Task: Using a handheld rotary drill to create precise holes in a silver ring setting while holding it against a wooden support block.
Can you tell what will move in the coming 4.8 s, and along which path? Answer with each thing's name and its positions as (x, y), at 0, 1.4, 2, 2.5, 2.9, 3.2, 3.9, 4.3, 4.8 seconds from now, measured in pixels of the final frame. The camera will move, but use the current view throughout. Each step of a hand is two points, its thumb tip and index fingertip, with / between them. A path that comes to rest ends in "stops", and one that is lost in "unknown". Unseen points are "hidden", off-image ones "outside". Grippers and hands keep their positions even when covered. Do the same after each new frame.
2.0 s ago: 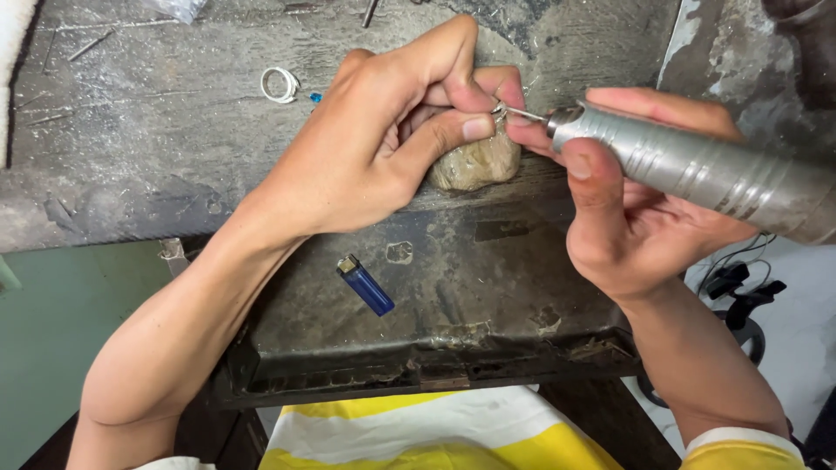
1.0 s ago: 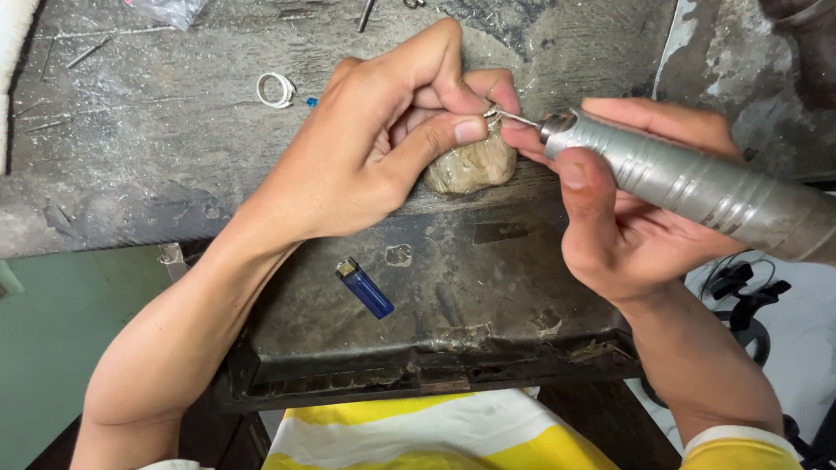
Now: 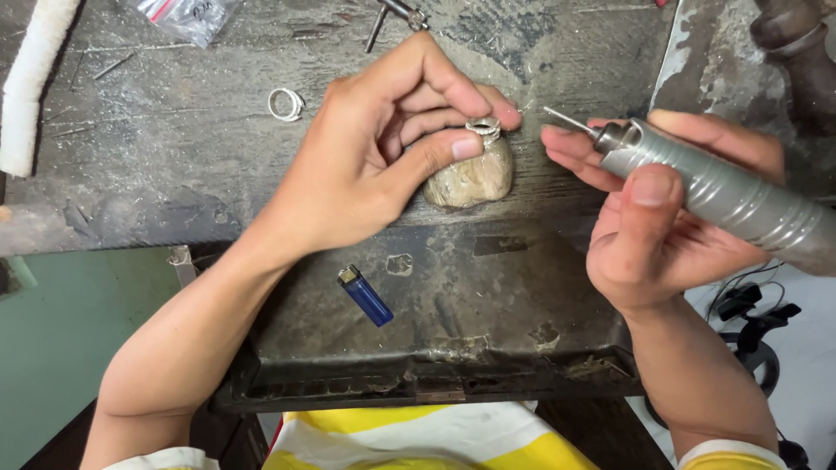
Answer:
silver rotary drill handpiece: (725, 196) (726, 180) (729, 183) (728, 181) (729, 183) (727, 182) (710, 185) (693, 192) (688, 210)
left hand: (483, 139)/(467, 118) (477, 134)/(480, 116) (472, 133)/(473, 128) (464, 125)/(481, 123) (463, 125)/(487, 120) (460, 122)/(494, 119) (477, 138)/(480, 138) (482, 137)/(456, 143) (475, 138)/(445, 147)
right hand: (656, 154)/(675, 117) (660, 145)/(668, 103) (649, 148)/(664, 106) (647, 145)/(662, 103) (648, 148)/(660, 106) (645, 147)/(658, 105) (610, 160)/(627, 119) (598, 168)/(625, 128) (565, 174)/(609, 135)

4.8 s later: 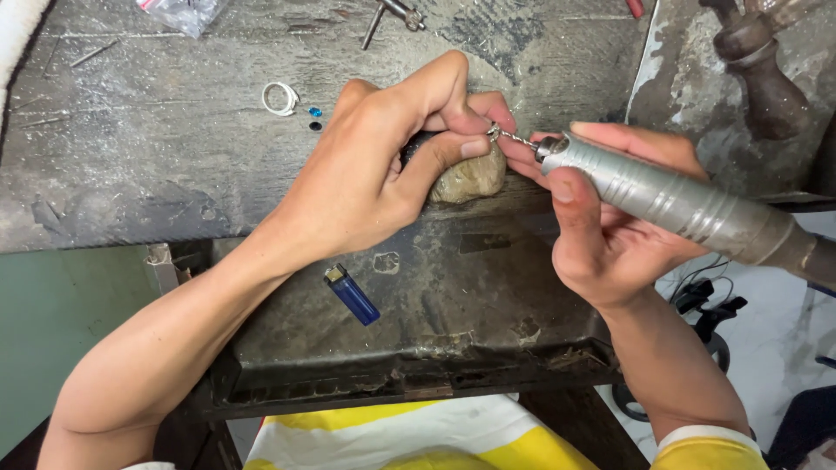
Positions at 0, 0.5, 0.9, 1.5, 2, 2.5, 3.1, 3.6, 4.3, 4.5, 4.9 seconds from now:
silver rotary drill handpiece: (671, 200) (670, 202) (704, 197) (715, 175) (708, 180) (708, 197) (606, 278) (665, 184) (694, 161) (694, 175) (675, 204)
silver ring: (492, 132) (494, 133) (492, 129) (436, 129) (391, 130) (391, 130) (391, 130) (391, 130) (477, 125) (486, 130) (487, 131)
white wax stick: (9, 39) (9, 39) (9, 39) (9, 39) (9, 39) outside (435, 220) (137, 102) stops
left hand: (479, 131)/(451, 139) (484, 130)/(450, 142) (482, 128)/(454, 136) (405, 156)/(415, 115) (200, 87)/(194, 70) outside (428, 254)/(437, 207) (279, 130)/(260, 76) (469, 138)/(483, 124) (474, 136)/(485, 133) (475, 131)/(468, 138)
right hand: (560, 167)/(599, 131) (560, 168)/(595, 130) (605, 168)/(626, 125) (639, 155)/(652, 106) (646, 164)/(647, 117) (644, 182)/(645, 136) (537, 289)/(524, 221) (651, 194)/(603, 141) (633, 152)/(651, 120) (625, 161)/(639, 130) (608, 184)/(629, 148)

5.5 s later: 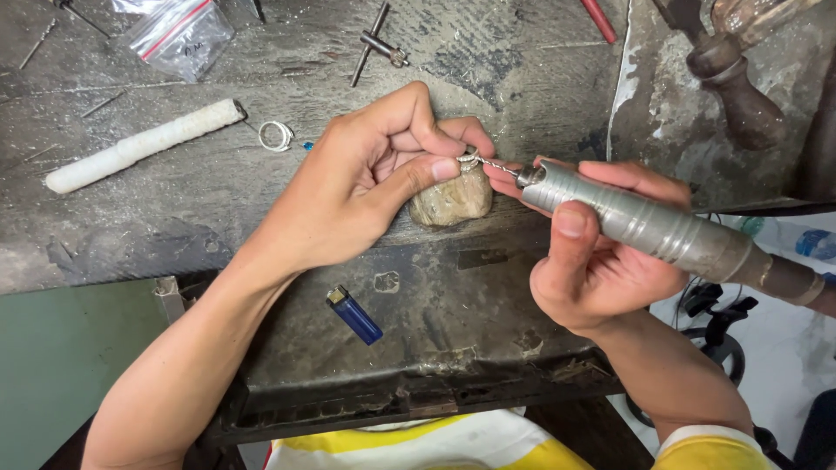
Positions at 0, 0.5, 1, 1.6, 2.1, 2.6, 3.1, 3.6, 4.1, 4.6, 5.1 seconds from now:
right hand: (569, 197)/(596, 168) (570, 199)/(593, 169) (571, 193)/(590, 161) (562, 191)/(590, 161) (573, 193)/(580, 163) (569, 186)/(587, 159) (567, 186)/(589, 159) (567, 186)/(587, 159) (554, 186)/(589, 165) (558, 189)/(573, 168) (568, 188)/(579, 163)

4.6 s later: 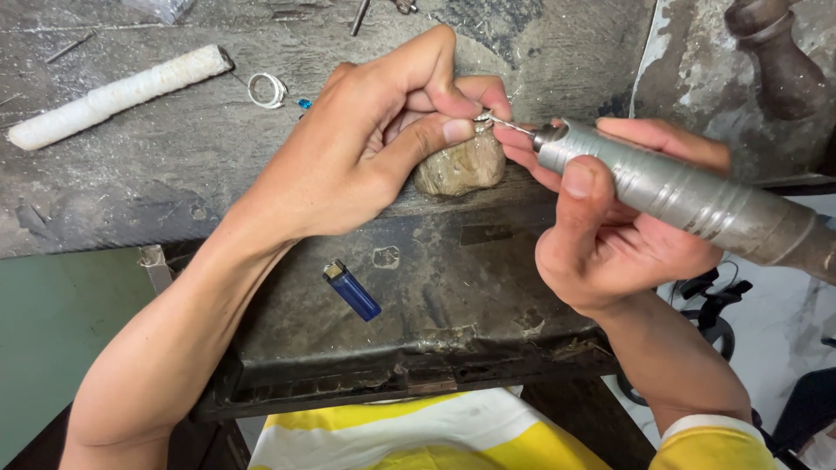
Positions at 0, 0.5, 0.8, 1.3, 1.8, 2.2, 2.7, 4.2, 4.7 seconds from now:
left hand: (471, 121)/(435, 124) (472, 121)/(444, 121) (472, 121)/(439, 120) (470, 120)/(434, 124) (474, 121)/(438, 120) (473, 121)/(440, 120) (476, 117)/(442, 120) (471, 118)/(447, 124) (473, 125)/(455, 122)
right hand: (586, 150)/(600, 130) (598, 150)/(606, 124) (599, 147)/(608, 127) (586, 143)/(611, 120) (583, 147)/(621, 125) (576, 159)/(609, 125) (573, 161)/(604, 127) (573, 150)/(613, 128) (559, 143)/(598, 126)

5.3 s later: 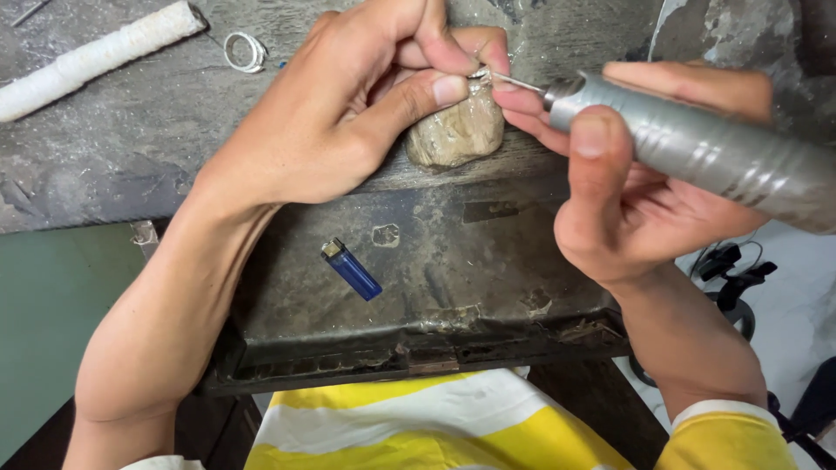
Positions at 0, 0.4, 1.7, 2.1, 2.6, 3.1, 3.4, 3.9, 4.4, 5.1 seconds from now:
silver rotary drill handpiece: (699, 146) (691, 145) (699, 145) (721, 140) (790, 89) outside outside outside (742, 102) (698, 155)
silver ring: (479, 78) (477, 78) (481, 74) (476, 75) (474, 64) (463, 74) (461, 77) (452, 70) (484, 64) (485, 65)
left hand: (463, 78)/(445, 75) (459, 77)/(444, 74) (466, 76)/(471, 82) (460, 76)/(456, 76) (458, 73)/(444, 76) (452, 83)/(449, 67) (443, 84)/(449, 72) (441, 78)/(433, 66) (473, 73)/(475, 63) (475, 70)/(438, 75)
right hand: (591, 102)/(642, 76) (582, 102)/(635, 77) (594, 95)/(639, 70) (621, 105)/(658, 61) (714, 73)/(734, 4) outside outside outside (659, 86)/(693, 36) (628, 112)/(671, 86)

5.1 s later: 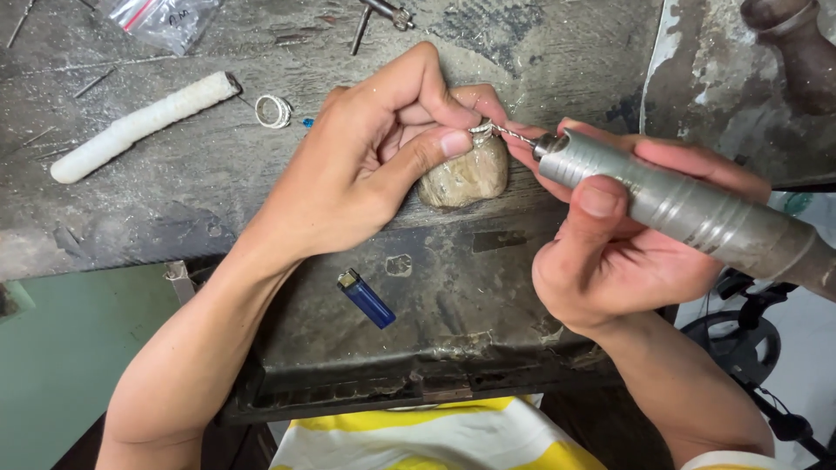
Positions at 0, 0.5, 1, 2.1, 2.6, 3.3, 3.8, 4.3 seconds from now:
silver rotary drill handpiece: (677, 206) (674, 206) (656, 215) (654, 186) (656, 189) (657, 187) (653, 197) (658, 189)
left hand: (473, 133)/(441, 138) (472, 130)/(442, 136) (467, 131)/(432, 136) (467, 139)/(444, 141) (469, 139)/(443, 149) (464, 132)/(439, 137) (467, 139)/(457, 145) (469, 138)/(471, 141)
right hand: (610, 170)/(651, 143) (604, 173)/(647, 142) (549, 168)/(596, 137) (553, 143)/(598, 120) (551, 140)/(592, 122) (567, 150)/(614, 122) (542, 142)/(587, 128) (545, 137)/(588, 124)

